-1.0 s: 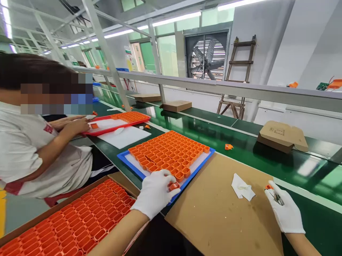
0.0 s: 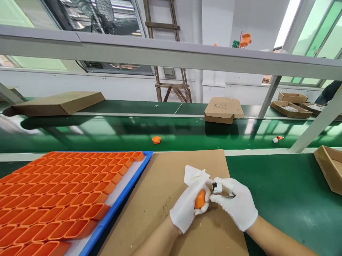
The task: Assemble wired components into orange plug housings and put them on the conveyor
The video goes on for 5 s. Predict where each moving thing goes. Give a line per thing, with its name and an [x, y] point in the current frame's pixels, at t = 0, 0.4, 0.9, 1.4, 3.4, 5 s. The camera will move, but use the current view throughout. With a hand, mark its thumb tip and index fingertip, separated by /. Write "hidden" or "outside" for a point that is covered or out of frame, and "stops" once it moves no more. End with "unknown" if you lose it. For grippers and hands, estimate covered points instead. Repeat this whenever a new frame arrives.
orange plug housing: [200, 198] [199, 206] [199, 206] [197, 202] [193, 184] [204, 201]
wired circuit board with orange plug cap: [217, 188] [209, 212] [210, 215] [209, 213] [221, 189] hidden
metal tweezers: [229, 195] [222, 203] [222, 208] [219, 211] [231, 197] hidden
left hand: [207, 180]/[212, 189] [208, 184]/[206, 203] [215, 194]/[206, 208] [213, 194]/[205, 206] [197, 190]/[197, 174] [206, 206]/[213, 192]
right hand: [214, 198]/[212, 185] [210, 207]/[203, 202] [213, 207]/[204, 192] [208, 212]/[204, 188] [220, 186]/[215, 184] unknown

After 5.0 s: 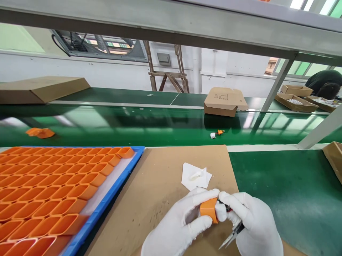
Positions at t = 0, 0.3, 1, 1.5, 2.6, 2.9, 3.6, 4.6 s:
orange plug housing: [209, 210] [211, 210] [210, 203] [211, 207] [214, 203] [214, 205] [210, 206] [208, 203]
wired circuit board with orange plug cap: hidden [222, 212] [226, 201] [226, 201] [223, 204] [224, 204] [224, 208] [222, 203]
metal tweezers: hidden [226, 236] [235, 249] [229, 253] [239, 237] [226, 247] [233, 255] [234, 235]
left hand: [212, 218]/[220, 198] [217, 218]/[225, 198] [216, 208]/[217, 188] [219, 219]/[214, 195] [218, 212]/[216, 193] [219, 215]/[215, 195] [215, 213]/[213, 193] [216, 210]/[217, 187]

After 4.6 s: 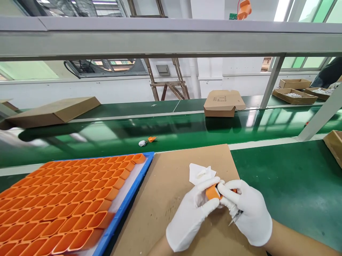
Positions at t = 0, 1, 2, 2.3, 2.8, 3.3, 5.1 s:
orange plug housing: [213, 193] [214, 195] [214, 193] [215, 193] [219, 193] [222, 193] [144, 149]
wired circuit board with orange plug cap: [224, 192] [221, 189] [222, 188] [223, 188] [223, 192] [234, 196] [140, 155]
metal tweezers: [236, 217] [244, 199] [269, 197] [249, 235] [242, 210] [230, 207] [240, 133]
wired circuit board with orange plug cap: [334, 120] [334, 120] [334, 120] [334, 120] [334, 120] [334, 120] [268, 125]
left hand: [220, 198]/[219, 180] [218, 201]/[214, 188] [219, 201]/[215, 185] [221, 201]/[218, 185] [222, 203]/[221, 184] [219, 190]/[227, 185] unknown
right hand: [228, 196]/[215, 187] [228, 200]/[228, 203] [243, 191]/[241, 192] [232, 202]/[217, 197] [241, 201]/[223, 182] [222, 202]/[215, 196] [230, 133]/[234, 128]

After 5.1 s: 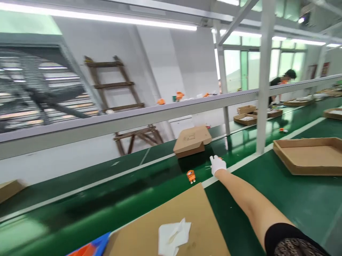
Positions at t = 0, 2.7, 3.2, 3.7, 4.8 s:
metal tweezers: [209, 167] hidden hidden hidden [213, 237]
wired circuit board with orange plug cap: [220, 159] hidden hidden hidden [197, 229]

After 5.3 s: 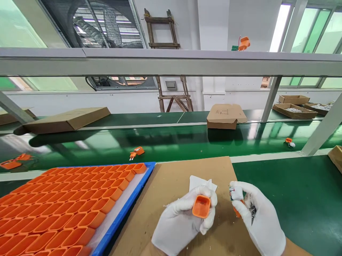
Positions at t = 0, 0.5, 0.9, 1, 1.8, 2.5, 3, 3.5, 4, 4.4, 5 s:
metal tweezers: [252, 213] [250, 217] [247, 222] [246, 222] [248, 217] [247, 228] [241, 236] [242, 230] [248, 222] [247, 236] [242, 238]
orange plug housing: [201, 206] [212, 196] [211, 195] [208, 196] [209, 191] [214, 201] [216, 203] [215, 202] [211, 195] [213, 200] hidden
wired circuit board with orange plug cap: [237, 199] [236, 198] [231, 203] [231, 203] [235, 197] [232, 205] [231, 209] [234, 205] [234, 200] [233, 208] [230, 210]
left hand: [198, 198]/[211, 203] [210, 193]/[218, 184] [214, 196]/[215, 188] [213, 197]/[211, 188] [202, 184]/[213, 180] [216, 193]/[220, 191] [222, 200]/[221, 194] [215, 209]/[226, 191] [204, 184]/[214, 185] [210, 192]/[217, 192] unknown
right hand: [237, 200]/[232, 190] [235, 200]/[228, 188] [230, 203]/[224, 196] [230, 204]/[223, 202] [234, 201]/[227, 196] [230, 204]/[225, 203] [230, 210]/[228, 216] [235, 204]/[227, 195] [235, 199]/[227, 193] [232, 207]/[224, 203] [233, 210]/[223, 212]

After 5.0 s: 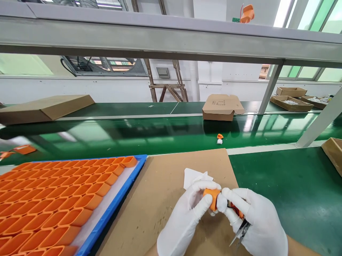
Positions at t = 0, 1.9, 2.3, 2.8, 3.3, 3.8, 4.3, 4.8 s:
metal tweezers: [240, 233] [246, 237] [253, 215] [232, 241] [248, 243] [244, 214] [246, 191] [238, 228]
orange plug housing: hidden [216, 197] [217, 197] [212, 200] [215, 202] [215, 196] [224, 186] [214, 198]
wired circuit board with orange plug cap: [227, 204] [229, 196] [230, 195] [231, 194] [230, 201] [227, 198] [234, 202] [227, 195]
right hand: [230, 204]/[220, 207] [227, 208]/[220, 192] [230, 197]/[222, 184] [220, 210]/[215, 183] [229, 209]/[231, 183] [226, 204]/[220, 181] [229, 185]/[234, 204] [239, 203]/[221, 190]

